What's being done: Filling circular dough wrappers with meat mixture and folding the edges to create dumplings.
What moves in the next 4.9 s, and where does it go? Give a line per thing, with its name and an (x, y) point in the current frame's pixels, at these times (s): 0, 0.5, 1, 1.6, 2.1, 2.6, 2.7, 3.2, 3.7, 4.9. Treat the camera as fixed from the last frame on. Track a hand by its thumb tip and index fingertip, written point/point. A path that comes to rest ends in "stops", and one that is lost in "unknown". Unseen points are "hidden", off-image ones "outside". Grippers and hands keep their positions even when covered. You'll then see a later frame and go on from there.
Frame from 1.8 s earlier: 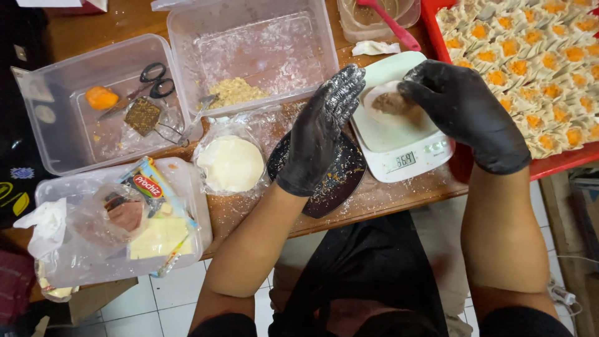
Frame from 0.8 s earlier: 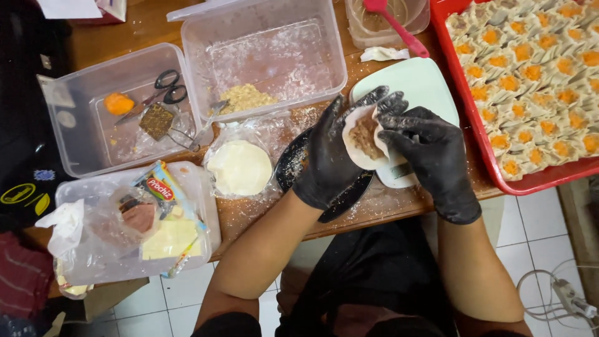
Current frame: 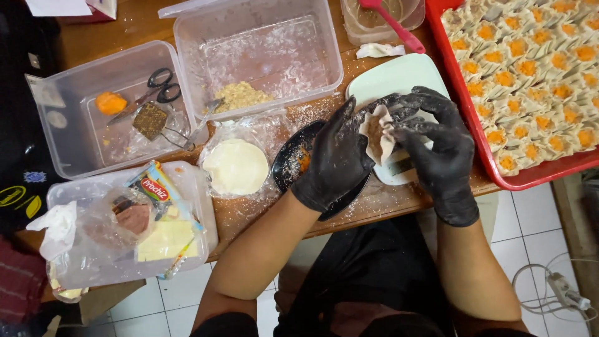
open-topped meat dumpling: (378, 134) (383, 133) (382, 139) (380, 133) (378, 131) (378, 137) (376, 141) (376, 135) (404, 149) (329, 145)
left hand: (360, 121)/(382, 104) (355, 114)/(380, 110) (349, 105)/(371, 105) (355, 93)/(376, 102) (356, 105)/(379, 107) (359, 97)/(379, 101) (363, 100)/(382, 103) (355, 94)/(382, 100) (363, 102)/(398, 108) (358, 152)/(350, 134)
right hand: (401, 129)/(408, 127) (400, 127)/(402, 129) (398, 126)/(411, 124) (397, 128)/(403, 128) (388, 132)/(396, 124) (392, 126)/(396, 113) (384, 129)/(390, 118) (392, 131)/(396, 123) (430, 122)/(406, 103) (382, 92)/(373, 71)

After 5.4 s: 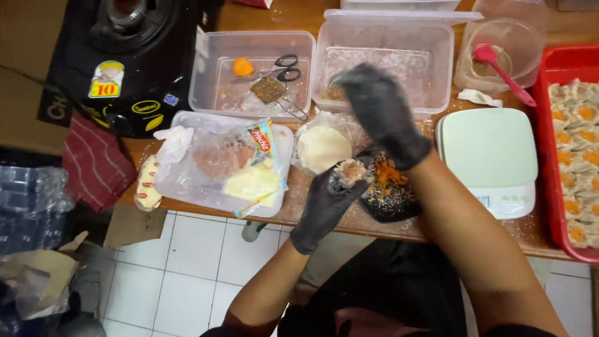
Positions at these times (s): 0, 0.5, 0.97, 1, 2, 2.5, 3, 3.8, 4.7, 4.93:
open-topped meat dumpling: (350, 172) (451, 159) (441, 162) (441, 155) (449, 141) (447, 173) (448, 170) (385, 161) (375, 178) (380, 176)
metal fork: (413, 115) (583, 134) (543, 133) (557, 129) (579, 171) (546, 168) (571, 164) (458, 105) (337, 105) (337, 105)
left hand: (367, 180)/(362, 168) (479, 167)/(474, 156) (474, 176)/(466, 162) (472, 172)/(461, 152) (474, 162)/(457, 145) (468, 178)/(466, 163) (473, 180)/(466, 159) (407, 165)/(393, 149) (396, 180)/(387, 170) (402, 174)/(391, 163)
right hand: (339, 91)/(335, 92) outside/(580, 129) (571, 107)/(544, 124) outside/(562, 129) outside/(593, 178) (562, 146)/(539, 164) outside/(588, 152) (460, 111)/(455, 105) (401, 163)/(401, 153) (400, 159)/(404, 151)

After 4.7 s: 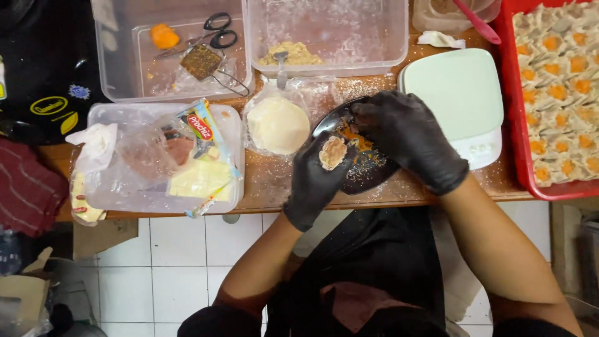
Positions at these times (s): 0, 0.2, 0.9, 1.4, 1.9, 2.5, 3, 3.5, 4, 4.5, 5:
open-topped meat dumpling: (332, 153) (337, 149) (376, 156) (386, 162) (408, 174) (432, 180) (544, 247) outside outside outside outside
left hand: (355, 151)/(344, 141) (360, 144)/(347, 134) (401, 156)/(385, 135) (405, 167)/(388, 137) (426, 178)/(420, 158) (463, 197)/(451, 182) (525, 242)/(558, 223) (549, 162)/(593, 145) outside outside outside
right hand: (360, 129)/(359, 118) (359, 125)/(362, 116) (399, 153)/(402, 146) (424, 172)/(410, 160) (428, 195)/(412, 178) (531, 209)/(511, 186) (530, 258)/(561, 225) (597, 196)/(587, 164) outside outside outside

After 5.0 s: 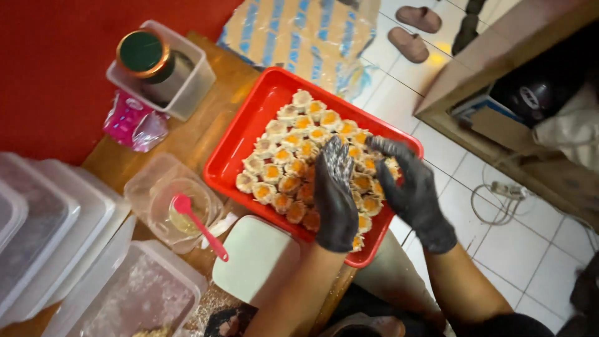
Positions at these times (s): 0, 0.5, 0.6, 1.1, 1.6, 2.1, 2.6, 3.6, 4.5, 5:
left hand: (317, 150)/(330, 137) (379, 181)/(380, 172) (383, 187)/(388, 179) (406, 202)/(403, 192) (392, 228)/(394, 206) (346, 247)/(339, 226) (349, 250)/(348, 231) (340, 261)/(335, 237) outside outside
right hand: (369, 161)/(370, 138) (402, 191)/(404, 188) (403, 196)/(407, 193) (428, 206)/(430, 198) (444, 216)/(441, 205) (397, 236)/(399, 220) (382, 243)/(375, 229) (377, 254)/(368, 230) outside outside

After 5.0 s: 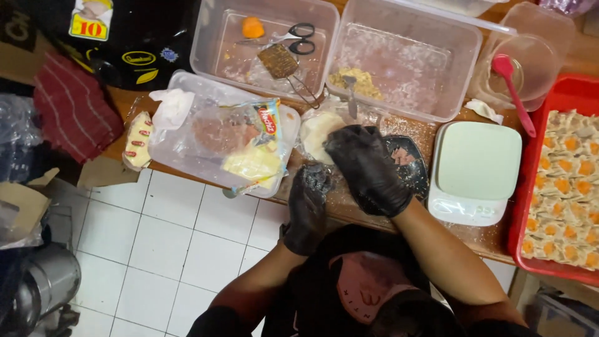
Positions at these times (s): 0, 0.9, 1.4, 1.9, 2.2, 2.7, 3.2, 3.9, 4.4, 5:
metal fork: (352, 99) (352, 99) (352, 99) (387, 78) (407, 66) (411, 62) (389, 70) (415, 57) (404, 58) (384, 45)
round dough wrapper: (322, 134) (451, 150) (403, 173) (336, 140) (339, 129) (334, 129) (336, 126) (337, 132) (354, 120) (356, 121)
left hand: (300, 175)/(316, 165) (385, 165)/(390, 153) (403, 158)/(407, 165) (325, 131)/(332, 123) (329, 116)/(335, 108) (324, 130)/(324, 120) (320, 124)/(328, 113) (322, 119)/(331, 113) (345, 136)/(337, 111) (341, 110)/(350, 98)
right hand: (328, 145)/(327, 144) (464, 166)/(465, 169) (412, 180)/(426, 150) (374, 78)/(375, 71) (410, 49)/(402, 65) (409, 52)/(398, 61) (386, 53)/(379, 68) (416, 42)/(411, 58) (401, 49)/(399, 59) (383, 45)/(376, 46)

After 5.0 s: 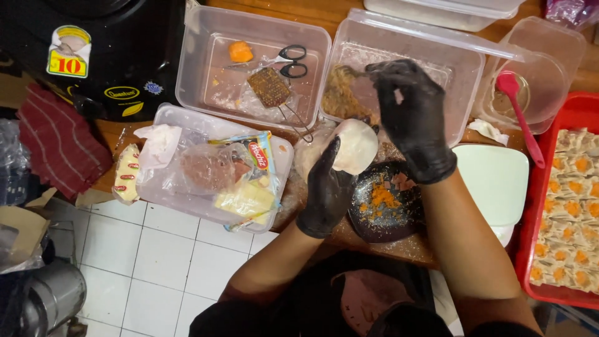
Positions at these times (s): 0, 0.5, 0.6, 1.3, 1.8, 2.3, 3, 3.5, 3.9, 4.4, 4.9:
metal fork: (379, 74) (410, 73) (418, 74) (414, 79) (427, 78) (382, 85) (394, 65) (392, 59) (440, 122) (447, 160) (504, 177)
round dough wrapper: (353, 147) (342, 148) (346, 146) (348, 143) (347, 144) (346, 144) (346, 143) (346, 143) (351, 144) (383, 163) (415, 176)
lump of meat filling: hidden hidden hidden hidden (348, 91) (337, 92) (340, 62) (343, 53) (377, 132) (387, 166) (416, 181)
left hand: (336, 143)/(345, 126) (328, 158)/(333, 138) (341, 171)/(326, 145) (328, 143)/(337, 134) (335, 137)/(345, 126) (334, 136)/(344, 126) (329, 143)/(346, 125) (334, 151)/(337, 131) (330, 143)/(345, 127) (366, 154)/(381, 140) (390, 161)/(420, 157)
right hand: (378, 78)/(370, 81) (408, 67)/(402, 72) (415, 67)/(410, 75) (406, 73)/(405, 84) (431, 72)/(425, 76) (394, 71)/(389, 79) (409, 57)/(399, 69) (406, 55)/(394, 65) (474, 118)/(468, 118) (476, 152)/(464, 168) (542, 174)/(527, 185)

